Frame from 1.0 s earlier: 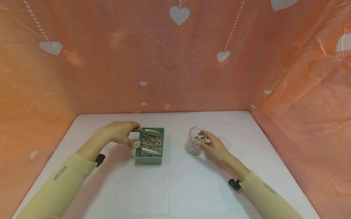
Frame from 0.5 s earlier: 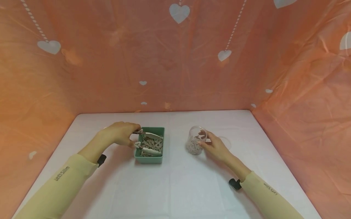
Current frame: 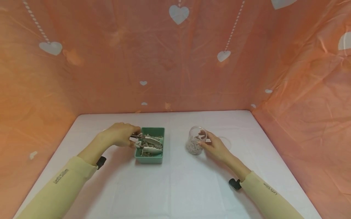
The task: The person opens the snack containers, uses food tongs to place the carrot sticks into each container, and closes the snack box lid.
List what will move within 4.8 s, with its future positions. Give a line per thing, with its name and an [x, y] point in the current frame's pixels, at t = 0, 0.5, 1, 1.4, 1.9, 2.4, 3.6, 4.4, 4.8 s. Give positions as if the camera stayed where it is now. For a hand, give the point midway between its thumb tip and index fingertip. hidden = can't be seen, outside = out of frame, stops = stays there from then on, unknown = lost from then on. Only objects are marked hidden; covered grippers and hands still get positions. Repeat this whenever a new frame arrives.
metal food tongs with white tips: [138, 139] [137, 140] [136, 137] [134, 134] [134, 132] [135, 127] [147, 118] [178, 122] [179, 124]
bunch of brownish snack sticks: hidden [153, 145] [152, 143] [151, 138] [152, 136] [155, 130] [169, 120] [197, 127] hidden
left hand: [134, 143] [134, 144] [131, 140] [129, 136] [129, 135] [131, 129] [143, 120] [174, 124] [174, 126]

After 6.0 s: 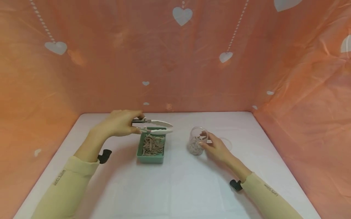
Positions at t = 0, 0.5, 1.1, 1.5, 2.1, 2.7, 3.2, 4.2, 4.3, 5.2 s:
metal food tongs with white tips: [145, 124] [138, 130] [141, 132] [141, 136] [140, 137] [139, 137] [137, 130] [147, 120] [151, 119] [181, 122]
bunch of brownish snack sticks: hidden hidden hidden hidden [153, 144] [152, 143] [153, 135] [164, 125] [168, 124] [198, 128]
left hand: [141, 127] [131, 137] [136, 140] [137, 139] [136, 141] [135, 140] [132, 133] [142, 122] [146, 121] [176, 123]

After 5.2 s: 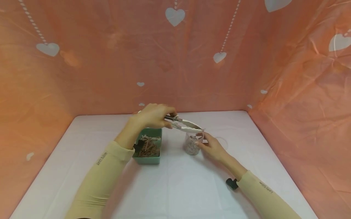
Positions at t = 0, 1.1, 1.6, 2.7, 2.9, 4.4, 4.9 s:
metal food tongs with white tips: [177, 122] [173, 121] [141, 117] [136, 132] [136, 131] [133, 137] [134, 139]
left hand: [172, 123] [168, 124] [139, 121] [129, 140] [129, 139] [127, 140] [127, 141]

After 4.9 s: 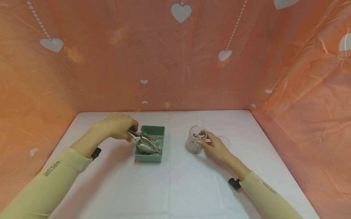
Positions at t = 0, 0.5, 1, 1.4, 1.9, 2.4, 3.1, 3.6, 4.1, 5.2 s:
metal food tongs with white tips: [137, 137] [136, 131] [135, 128] [140, 119] [164, 116] [178, 119] [180, 122] [177, 119] [155, 116] [137, 128]
bunch of brownish snack sticks: [149, 145] [151, 140] [152, 135] [159, 125] [184, 121] [198, 125] hidden hidden hidden hidden
left hand: [130, 139] [130, 132] [130, 129] [136, 120] [159, 116] [174, 120] [176, 124] [173, 123] [150, 123] [130, 137]

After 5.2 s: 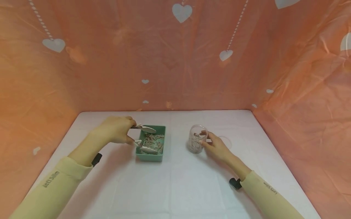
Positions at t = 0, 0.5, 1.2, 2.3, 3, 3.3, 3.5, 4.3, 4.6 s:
metal food tongs with white tips: [138, 127] [140, 131] [139, 136] [138, 136] [136, 129] [139, 125] [145, 122] [176, 125] [177, 124]
bunch of brownish snack sticks: hidden hidden [151, 144] [153, 139] [154, 131] [158, 126] [166, 123] [195, 130] hidden
left hand: [131, 136] [134, 140] [133, 142] [131, 138] [130, 132] [134, 126] [140, 123] [171, 127] [172, 127]

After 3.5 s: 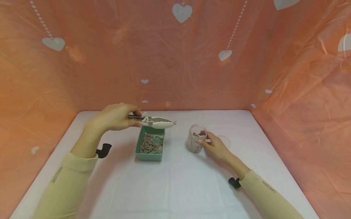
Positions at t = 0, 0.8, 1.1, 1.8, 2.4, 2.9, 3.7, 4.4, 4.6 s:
metal food tongs with white tips: [145, 120] [176, 124] [176, 123] [164, 117] [138, 118] [135, 125] [137, 127] stops
bunch of brownish snack sticks: [165, 122] [195, 128] hidden hidden hidden hidden hidden hidden hidden
left hand: [139, 122] [170, 125] [171, 126] [159, 122] [134, 126] [127, 135] [130, 133] [133, 131] [132, 130]

